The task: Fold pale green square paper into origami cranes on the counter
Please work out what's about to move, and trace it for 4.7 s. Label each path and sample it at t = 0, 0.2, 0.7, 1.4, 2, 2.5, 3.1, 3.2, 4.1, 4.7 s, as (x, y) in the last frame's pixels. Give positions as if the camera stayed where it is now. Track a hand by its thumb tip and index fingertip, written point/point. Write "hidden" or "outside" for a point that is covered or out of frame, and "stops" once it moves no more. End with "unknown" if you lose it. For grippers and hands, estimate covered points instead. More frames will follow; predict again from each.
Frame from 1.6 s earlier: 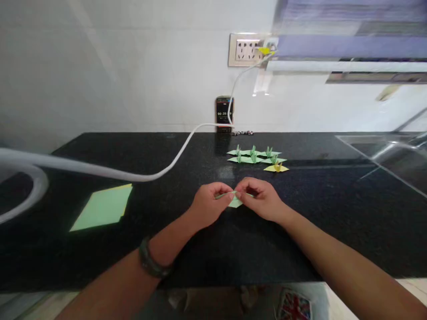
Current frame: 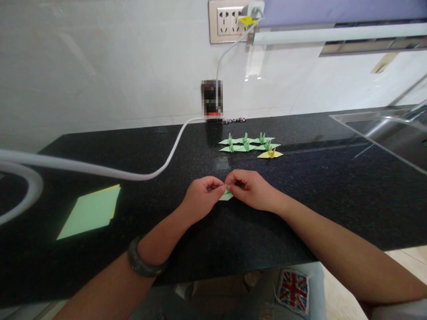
pale green partly folded origami paper: (226, 194) (227, 192) (225, 190) (228, 195) (231, 193) (228, 192) (227, 192) (226, 191) (222, 178) (219, 180)
left hand: (226, 188)/(226, 190) (225, 187)/(226, 187) (226, 187)/(226, 187) (227, 190)/(229, 190) (229, 186)/(232, 186) (229, 186)/(229, 186) (224, 184)/(227, 186) (224, 184)/(226, 186) (221, 179)/(225, 179) (226, 183)/(223, 176)
right hand: (231, 188)/(227, 188) (231, 186)/(228, 188) (231, 185)/(227, 185) (236, 191)/(229, 194) (234, 190)/(231, 187) (231, 191)/(234, 192) (230, 188)/(233, 192) (229, 188)/(232, 192) (233, 175)/(231, 168) (232, 180)/(228, 179)

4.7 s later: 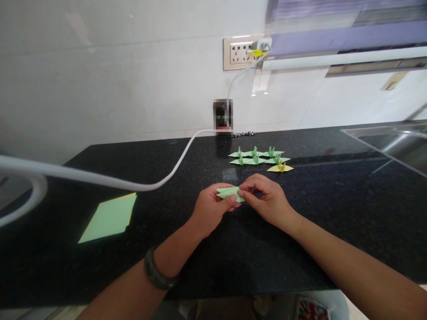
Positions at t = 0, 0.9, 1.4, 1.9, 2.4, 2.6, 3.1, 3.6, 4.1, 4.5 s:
left hand: (238, 197)/(235, 189) (239, 200)/(238, 187) (238, 199)/(239, 186) (230, 190)/(236, 184) (230, 190)/(238, 187) (230, 190)/(239, 187) (233, 193)/(241, 190) (238, 200)/(235, 193) stops

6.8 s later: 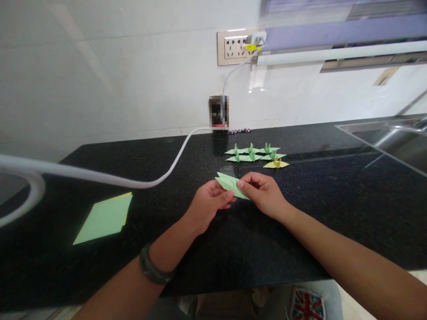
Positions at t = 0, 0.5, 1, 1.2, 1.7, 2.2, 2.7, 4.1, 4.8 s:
left hand: (233, 191)/(231, 184) (229, 191)/(222, 180) (229, 194)/(235, 187) (228, 194)/(235, 186) (228, 194)/(235, 188) (231, 195)/(234, 189) (232, 193)/(232, 190) (233, 193)/(234, 192) (228, 189)/(226, 191)
right hand: (239, 185)/(240, 190) (233, 198)/(242, 203) (234, 193)/(233, 203) (234, 192)/(233, 201) (235, 193)/(233, 199) (234, 194)/(233, 202) (234, 197)/(231, 200) (234, 197)/(234, 204) (233, 192)/(236, 192)

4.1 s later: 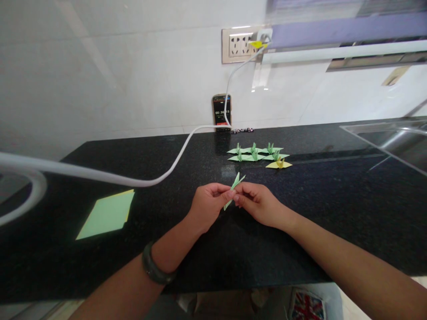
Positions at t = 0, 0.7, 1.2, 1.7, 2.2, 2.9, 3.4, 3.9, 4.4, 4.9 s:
right hand: (236, 197)/(236, 203) (235, 191)/(238, 192) (235, 195)/(238, 196) (235, 195)/(240, 198) (238, 191)/(243, 197) (239, 191)/(239, 187) (239, 191)/(240, 194) (240, 196)/(237, 198) (240, 196)/(235, 196) (240, 195)/(234, 195)

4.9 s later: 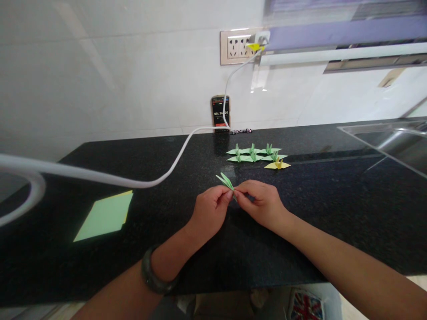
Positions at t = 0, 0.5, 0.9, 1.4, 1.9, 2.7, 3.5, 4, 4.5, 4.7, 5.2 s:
pale green partly folded origami paper: (229, 185) (229, 185) (229, 186) (228, 186) (230, 188) (231, 185) (231, 191) (233, 190) (233, 190) (232, 190) (235, 193)

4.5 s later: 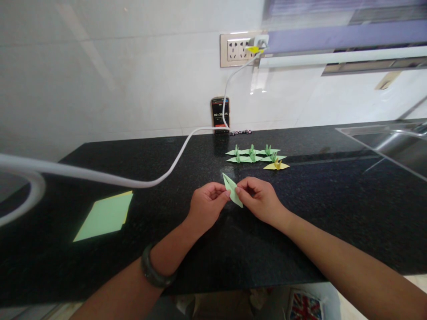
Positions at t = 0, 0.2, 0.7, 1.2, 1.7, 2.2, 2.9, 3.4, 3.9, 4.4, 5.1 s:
pale green partly folded origami paper: (232, 190) (232, 190) (234, 193) (234, 192) (234, 193) (234, 194) (235, 197) (235, 196) (233, 196) (238, 202) (238, 202)
left hand: (232, 193)/(230, 192) (229, 192)/(230, 190) (233, 195)/(234, 192) (233, 192)/(231, 191) (235, 196)/(236, 198) (236, 197)/(236, 198) (235, 198)/(238, 201) (239, 203)/(237, 202) (235, 198)/(237, 199) (239, 204)/(239, 211) (240, 206)/(237, 212)
right hand: (239, 190)/(238, 194) (238, 192)/(238, 196) (236, 192)/(238, 197) (236, 189)/(238, 195) (233, 193)/(237, 196) (235, 194)/(239, 200) (236, 192)/(241, 202) (237, 192)/(241, 204) (234, 194)/(237, 199) (235, 198)/(239, 203) (233, 199)/(242, 203)

